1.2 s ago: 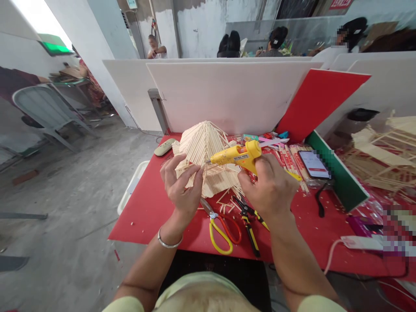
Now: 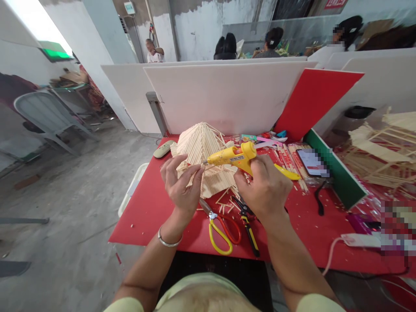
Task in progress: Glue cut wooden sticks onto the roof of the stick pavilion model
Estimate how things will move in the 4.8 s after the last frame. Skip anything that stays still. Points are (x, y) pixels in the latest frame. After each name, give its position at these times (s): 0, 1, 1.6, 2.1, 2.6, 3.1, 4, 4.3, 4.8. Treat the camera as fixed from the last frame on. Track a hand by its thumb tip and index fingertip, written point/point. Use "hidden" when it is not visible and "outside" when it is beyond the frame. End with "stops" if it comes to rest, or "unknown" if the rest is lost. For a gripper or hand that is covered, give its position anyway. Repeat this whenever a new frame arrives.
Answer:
yellow hot glue gun: (237, 157) (238, 157) (244, 159) (259, 166) (290, 209) (290, 213) stops
right hand: (245, 167)/(248, 162) (244, 168)/(247, 160) (243, 170)/(253, 162) (247, 180)/(259, 183) (286, 215)/(296, 220) (227, 184)/(223, 176) (204, 167)/(205, 157) stops

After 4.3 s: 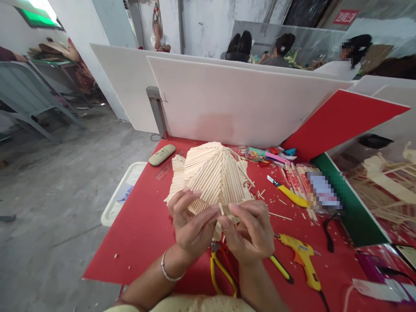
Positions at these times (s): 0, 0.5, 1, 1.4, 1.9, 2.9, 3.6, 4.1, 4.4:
right hand: (225, 213)/(230, 206) (224, 213)/(232, 207) (225, 212)/(230, 209) (223, 211)/(230, 208) (223, 210)/(228, 206) (223, 209)/(229, 206) (222, 211)/(228, 209) stops

